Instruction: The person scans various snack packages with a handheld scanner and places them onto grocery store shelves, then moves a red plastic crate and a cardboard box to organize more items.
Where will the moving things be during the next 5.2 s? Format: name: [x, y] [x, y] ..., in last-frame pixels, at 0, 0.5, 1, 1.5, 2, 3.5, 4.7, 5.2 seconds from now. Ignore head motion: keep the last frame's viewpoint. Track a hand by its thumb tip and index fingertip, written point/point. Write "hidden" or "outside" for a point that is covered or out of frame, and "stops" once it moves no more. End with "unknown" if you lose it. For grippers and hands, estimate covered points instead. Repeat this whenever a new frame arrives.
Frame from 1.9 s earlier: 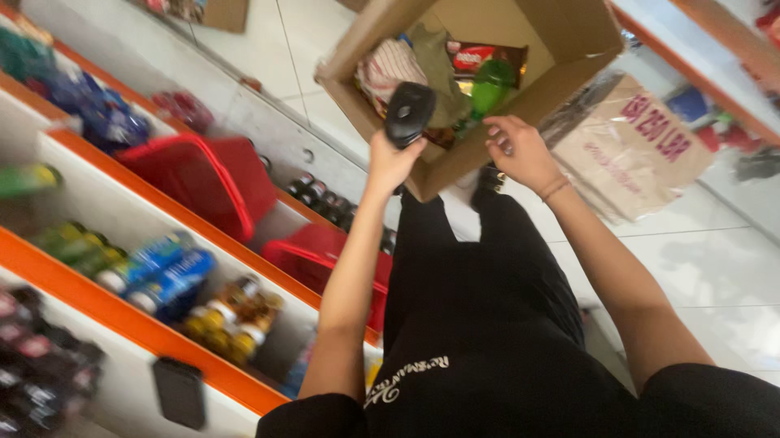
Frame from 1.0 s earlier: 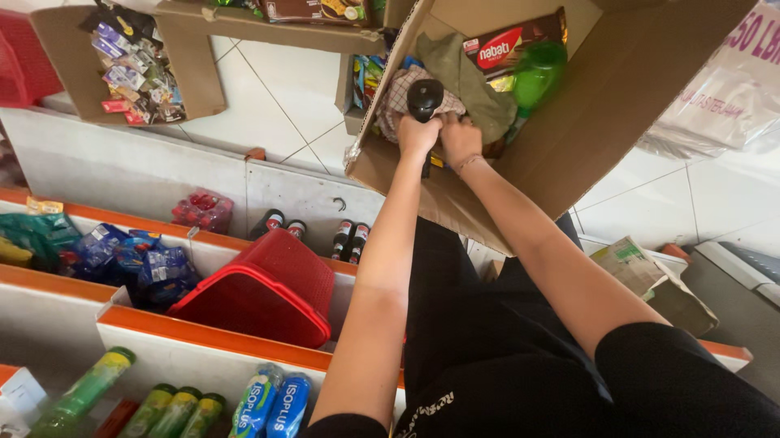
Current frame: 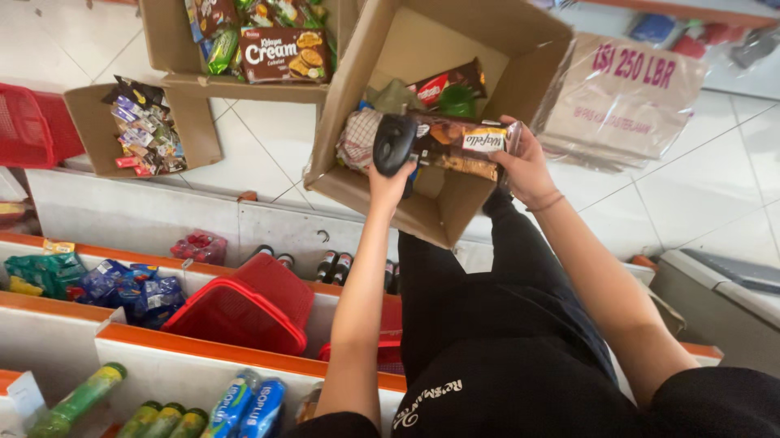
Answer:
black handheld barcode scanner: [392, 144] [513, 236] [611, 238] [656, 227] [605, 203] outside outside outside
brown Wafello wafer pack: [463, 144] [613, 164] [703, 162] outside [704, 220] outside outside outside
left hand: [412, 165]/[402, 150] [540, 245]/[523, 224] [625, 255]/[615, 250] [686, 256]/[679, 206] [629, 234]/[619, 201] outside outside outside
right hand: [494, 154]/[503, 119] [636, 177]/[635, 148] [725, 174]/[723, 145] [756, 254]/outside outside outside outside outside

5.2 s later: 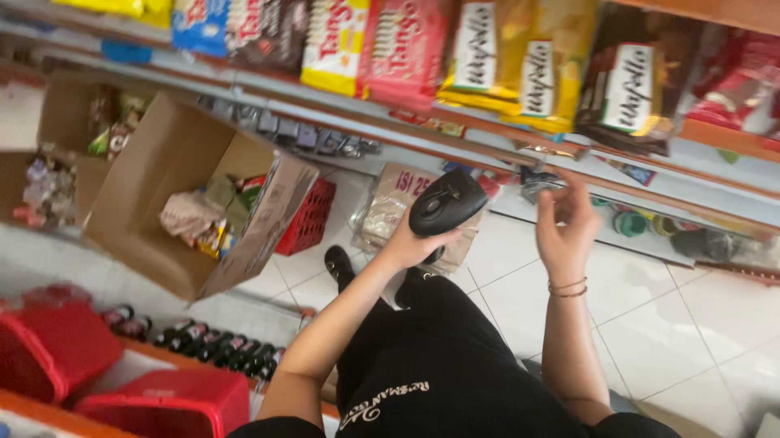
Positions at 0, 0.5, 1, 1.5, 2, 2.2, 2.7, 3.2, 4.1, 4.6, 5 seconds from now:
black handheld barcode scanner: [446, 203] [234, 291] [174, 355] [173, 287] [221, 214] [237, 211] [248, 219] [250, 220] [252, 222] [248, 222] [209, 218]
yellow Wafello wafer pack: hidden hidden hidden hidden hidden hidden hidden [260, 211] [261, 198] [256, 199] [229, 204]
red and white checkered cloth: [189, 215] [189, 215] [189, 215] [189, 215] [189, 215] [189, 215] [235, 203] [262, 172] [250, 157] stops
olive green cloth: [227, 197] [227, 197] [227, 197] [227, 197] [227, 197] [227, 197] [262, 188] [285, 200] [269, 165] stops
left hand: [459, 236]/[455, 208] [257, 297]/[254, 296] [195, 359]/[197, 358] [189, 292]/[188, 288] [231, 214]/[228, 218] [242, 208]/[241, 214] [254, 215]/[252, 219] [257, 216]/[253, 221] [258, 218]/[259, 219] [255, 219]/[257, 217] [220, 218]/[216, 214]
right hand: [544, 193]/[556, 172] [273, 256]/[264, 243] [176, 319]/[169, 309] [236, 261]/[232, 254] [206, 239]/[208, 232] [199, 239]/[194, 224] [260, 205]/[267, 193] [287, 168]/[286, 168] [272, 205]/[283, 192] [264, 207]/[274, 191] [251, 198]/[248, 202]

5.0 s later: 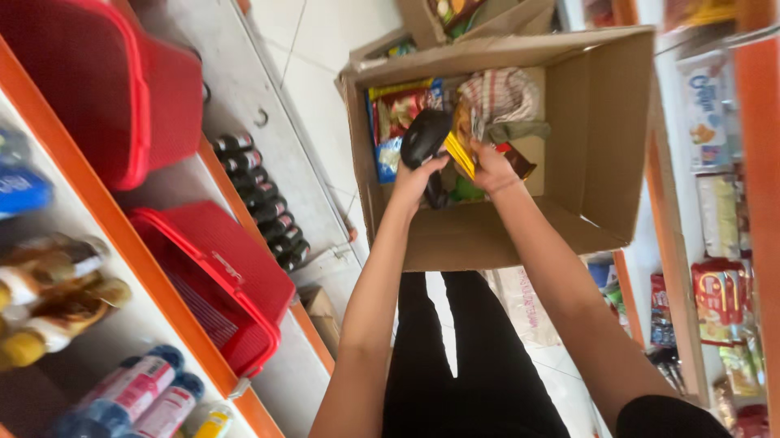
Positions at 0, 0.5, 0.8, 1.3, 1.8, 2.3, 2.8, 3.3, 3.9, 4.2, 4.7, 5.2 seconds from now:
black handheld barcode scanner: [424, 137] [428, 192] [481, 266] outside outside outside outside outside outside outside outside outside
yellow Wafello wafer pack: [461, 140] [537, 251] [585, 351] outside outside outside outside outside outside outside outside outside
left hand: [444, 163]/[439, 141] [438, 244]/[442, 196] [480, 320]/[504, 272] outside outside outside outside outside outside outside outside outside
right hand: [472, 138]/[460, 133] [570, 266]/[519, 268] [711, 381]/[615, 326] outside outside outside outside outside outside outside outside outside

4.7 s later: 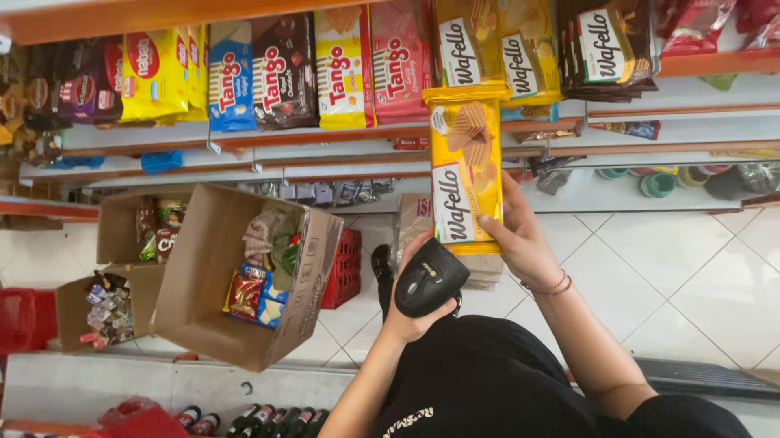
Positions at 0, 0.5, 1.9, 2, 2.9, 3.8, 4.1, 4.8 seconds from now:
black handheld barcode scanner: [429, 279] [432, 195] [337, 307] [325, 323] [180, 313] [229, 296] [235, 291] [188, 296]
yellow Wafello wafer pack: [466, 168] [470, 103] [430, 83] stops
red Garuda peanut bag: [245, 294] [245, 294] [245, 294] [245, 294] [245, 294] [246, 275] [257, 275] [195, 280]
left hand: [455, 303]/[432, 240] [453, 224]/[436, 154] [361, 315]/[358, 313] [349, 327]/[347, 327] [199, 318]/[199, 322] [240, 288]/[227, 305] [247, 286]/[240, 289] [200, 306]/[195, 290]
right hand: [478, 223]/[487, 172] [484, 167]/[505, 127] [424, 250]/[416, 237] [407, 255]/[398, 242] [276, 275]/[271, 265] [253, 269]/[252, 264] [253, 275]/[258, 271] [182, 272]/[176, 270]

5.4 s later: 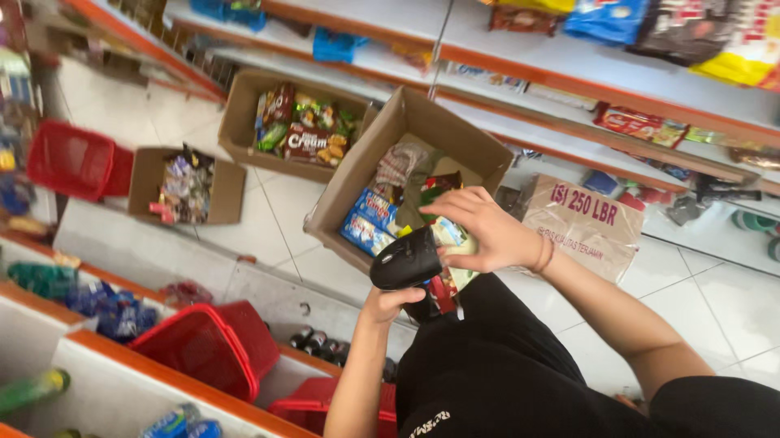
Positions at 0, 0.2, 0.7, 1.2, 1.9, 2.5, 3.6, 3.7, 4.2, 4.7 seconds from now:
black handheld barcode scanner: [406, 259] [444, 268] [591, 225] [729, 248] outside outside outside outside outside outside
red Garuda peanut bag: [448, 262] [509, 285] [668, 262] outside outside outside outside outside outside outside
left hand: [421, 298]/[431, 245] [445, 309]/[469, 252] [605, 271]/[619, 223] [742, 283]/[742, 265] outside outside outside outside outside outside
right hand: [446, 256]/[425, 203] [507, 289]/[484, 242] [687, 305]/[640, 262] outside outside outside outside outside outside outside

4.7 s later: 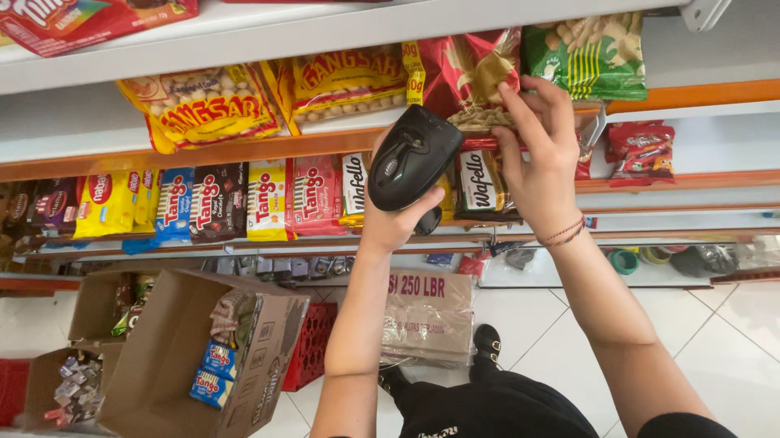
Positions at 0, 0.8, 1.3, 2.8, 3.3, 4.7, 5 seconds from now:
black handheld barcode scanner: [413, 158] [434, 147] [436, 141] [337, 334] [269, 420] [216, 380] [230, 377]
red Garuda peanut bag: [466, 83] [471, 87] [471, 87] [508, 59] hidden hidden hidden
left hand: [441, 192]/[409, 134] [454, 177]/[442, 142] [450, 177]/[442, 136] [359, 345]/[354, 338] [287, 428]/[277, 422] [227, 377]/[227, 380] [237, 371]/[237, 376]
right hand: [500, 130]/[503, 85] [497, 134]/[509, 72] [509, 132]/[517, 70] [391, 317]/[381, 298] [311, 397]/[294, 385] [235, 377]/[228, 370] [246, 365]/[241, 355]

